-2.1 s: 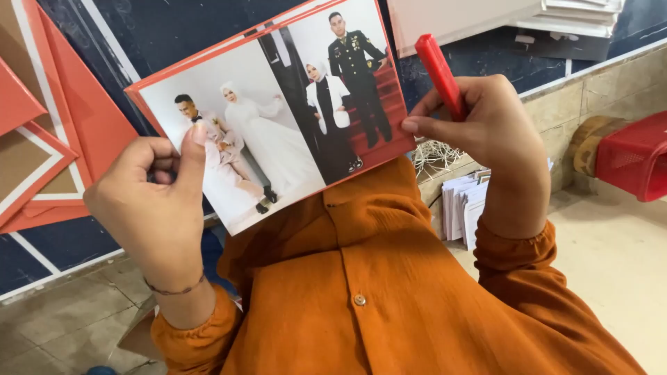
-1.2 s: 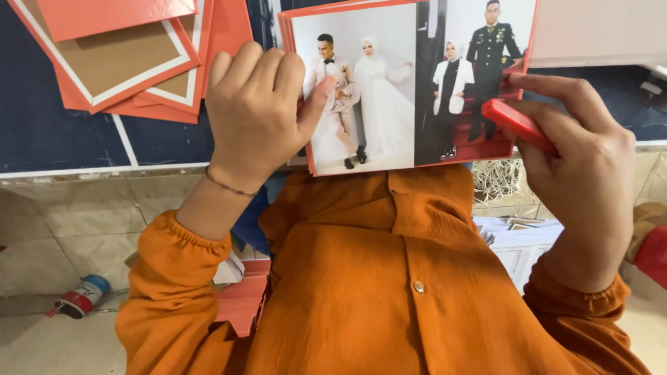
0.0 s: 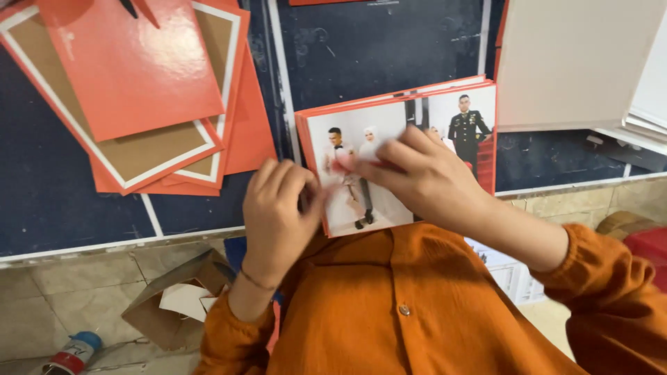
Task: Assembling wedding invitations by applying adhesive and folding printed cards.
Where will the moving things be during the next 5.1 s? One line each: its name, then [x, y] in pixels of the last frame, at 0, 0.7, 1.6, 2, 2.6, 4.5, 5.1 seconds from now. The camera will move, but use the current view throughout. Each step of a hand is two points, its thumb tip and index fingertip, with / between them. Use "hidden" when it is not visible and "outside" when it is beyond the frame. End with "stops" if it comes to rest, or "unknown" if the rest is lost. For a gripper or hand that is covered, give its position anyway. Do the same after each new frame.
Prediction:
red plastic stick tool: [354, 164] [435, 205] [484, 177] [452, 167] hidden [405, 187] [555, 139]
left hand: [340, 184]/[308, 197] [388, 214]/[373, 172] [426, 228]/[426, 186] [408, 252]/[384, 222] [332, 225]/[300, 209] unknown
right hand: [375, 167]/[343, 155] [414, 226]/[443, 173] [451, 184]/[483, 148] [401, 191]/[470, 138] unknown

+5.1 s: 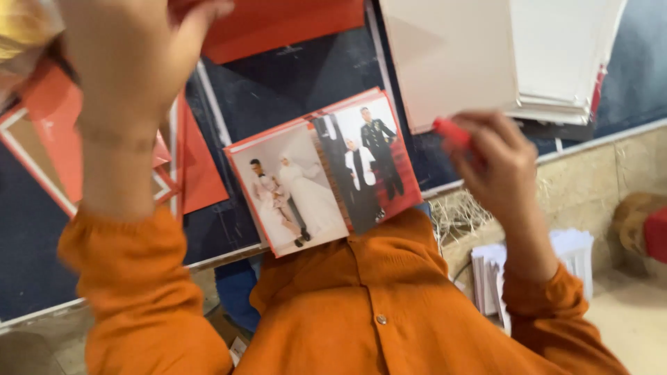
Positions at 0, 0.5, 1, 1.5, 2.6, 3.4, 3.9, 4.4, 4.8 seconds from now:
red plastic stick tool: [456, 135] [451, 136] [370, 266] [371, 284] hidden [461, 177] [509, 233] [467, 175] [409, 175]
gatefold wedding photo card: [505, 57] [469, 74] [364, 164] [402, 215] [47, 209] [314, 234] [380, 257] [313, 153] [309, 146]
orange-edged brown backing board: hidden [332, 179] [289, 223] [289, 223] [289, 223] [289, 223] [313, 167] [308, 137] [308, 137]
white adhesive tape backing strips: hidden hidden hidden [329, 272] [607, 171] hidden hidden hidden hidden
right hand: [440, 147]/[447, 136] [444, 103]/[451, 108] [389, 223]/[376, 218] [326, 288]/[343, 280] [612, 218]/[616, 231] [408, 188]/[421, 187] [485, 238]/[491, 194] [423, 165]/[434, 130] [395, 162]/[400, 132]

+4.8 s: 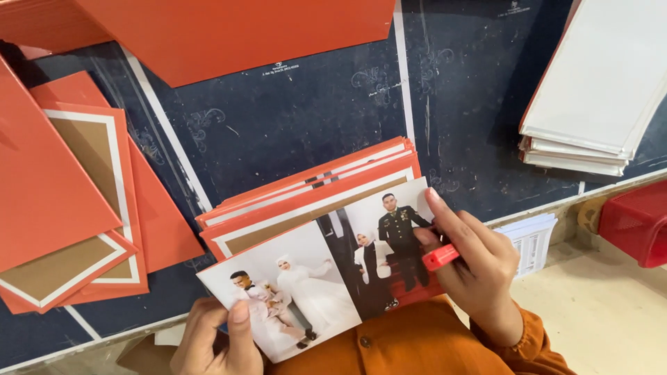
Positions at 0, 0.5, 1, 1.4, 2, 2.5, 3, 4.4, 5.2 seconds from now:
red plastic stick tool: [442, 256] [428, 239] [430, 237] [435, 232] [448, 223] [444, 222] [432, 225] [490, 214] [457, 220]
gatefold wedding photo card: [336, 269] [332, 255] [334, 253] [336, 253] [338, 255] [338, 256] [337, 253] [328, 252] [327, 240]
left hand: [238, 299]/[246, 311] [240, 282]/[242, 291] [244, 279]/[245, 295] [244, 275]/[243, 298] [242, 275]/[236, 305] [241, 272]/[237, 300] [247, 263]/[245, 299] [240, 263]/[234, 294] [239, 251]/[230, 284]
right hand: [423, 230]/[434, 198] [417, 216]/[423, 185] [418, 214]/[424, 182] [421, 209]/[425, 180] [420, 203]/[429, 177] [418, 205]/[429, 176] [428, 209]/[424, 178] [438, 235]/[438, 230] [430, 244]/[441, 251]

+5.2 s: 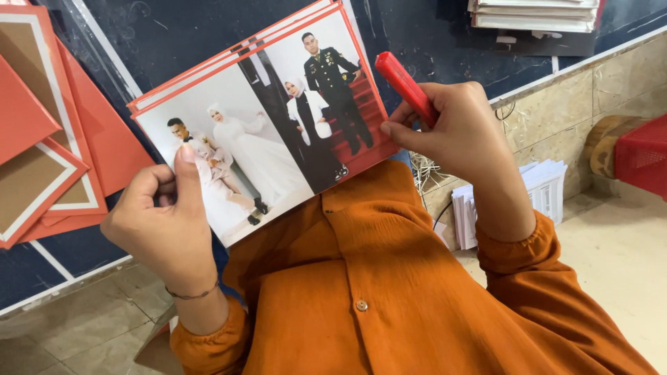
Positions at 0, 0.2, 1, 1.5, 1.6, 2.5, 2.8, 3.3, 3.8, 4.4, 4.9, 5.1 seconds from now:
red plastic stick tool: [409, 91] [403, 90] [399, 117] [378, 118] [373, 119] [409, 35] [471, 53] [640, 109] [475, 140] [369, 104] [371, 98] [372, 97]
gatefold wedding photo card: [273, 127] [273, 129] [279, 126] [367, 143] [363, 167] [308, 153] [313, 162] [393, 178] [310, 193] [283, 141] [280, 135] [280, 134]
left hand: [183, 146]/[181, 185] [181, 146]/[179, 190] [180, 149]/[173, 188] [299, 231]/[284, 239] [279, 215]/[283, 233] [182, 128]/[212, 169] [191, 129]/[222, 171] [233, 146]/[251, 175] [188, 238]/[209, 253] [188, 187]/[193, 212] [187, 184]/[189, 204] [184, 180]/[187, 204]
right hand: [387, 126]/[399, 131] [386, 126]/[410, 128] [407, 108]/[393, 115] [396, 113]/[384, 101] [371, 114]/[367, 98] [372, 69]/[430, 56] [406, 84]/[435, 75] [536, 96]/[548, 96] [411, 139]/[459, 94] [362, 90]/[358, 45] [362, 81]/[359, 41] [362, 81]/[360, 41]

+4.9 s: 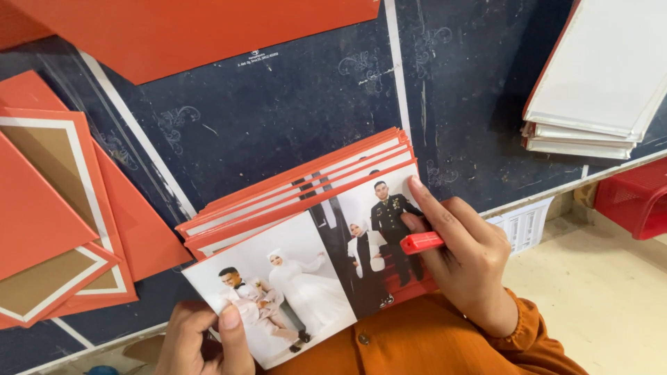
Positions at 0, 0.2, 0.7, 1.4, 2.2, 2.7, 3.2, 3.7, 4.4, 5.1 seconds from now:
red plastic stick tool: [423, 243] [424, 241] [421, 240] [435, 232] [440, 226] [431, 227] [424, 228] [429, 222] [417, 216] [483, 229]
gatefold wedding photo card: [327, 266] [327, 265] [328, 262] [332, 262] [332, 263] [331, 264] [330, 261] [331, 261] [327, 261] [324, 252]
left hand: [229, 307]/[227, 319] [227, 304]/[226, 321] [230, 301]/[228, 319] [233, 295]/[234, 311] [224, 295]/[228, 325] [228, 290]/[228, 315] [240, 281]/[231, 316] [241, 282]/[227, 317] [235, 281]/[228, 317] [233, 271]/[228, 301]
right hand: [412, 214]/[418, 183] [412, 213]/[418, 183] [411, 212]/[417, 183] [420, 204]/[424, 180] [415, 202]/[426, 177] [419, 204]/[421, 180] [426, 209]/[418, 181] [426, 205]/[421, 177] [427, 206]/[413, 179] [432, 249]/[436, 246]

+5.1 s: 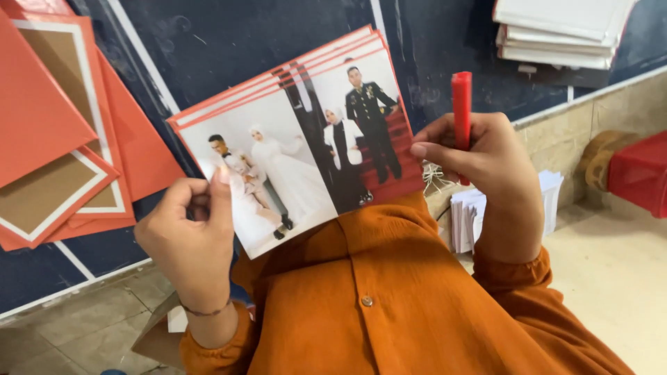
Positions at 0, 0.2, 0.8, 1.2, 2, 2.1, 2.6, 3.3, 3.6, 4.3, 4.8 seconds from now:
red plastic stick tool: [462, 123] [452, 128] [443, 129] [412, 165] [401, 182] [398, 182] [375, 72] [273, 180] [164, 141] [292, 270] [393, 164]
gatefold wedding photo card: [307, 153] [308, 150] [309, 151] [311, 152] [312, 149] [306, 150] [307, 153] [302, 161] [309, 155] [295, 177] [302, 172]
left hand: [220, 168]/[216, 203] [219, 168]/[215, 203] [223, 167]/[215, 203] [223, 171]/[203, 207] [218, 167]/[201, 209] [218, 165]/[195, 216] [221, 164]/[198, 215] [226, 204]/[222, 221] [264, 249]/[219, 221] [224, 243]/[172, 221] [357, 240]/[328, 211]
right hand: [414, 151]/[419, 150] [413, 163]/[422, 166] [411, 156]/[431, 164] [415, 155]/[387, 150] [408, 193]/[405, 137] [410, 184]/[400, 149] [375, 77]/[369, 51] [284, 171]/[248, 172] [199, 118]/[150, 132] [280, 279]/[248, 292] [371, 193]/[397, 137]

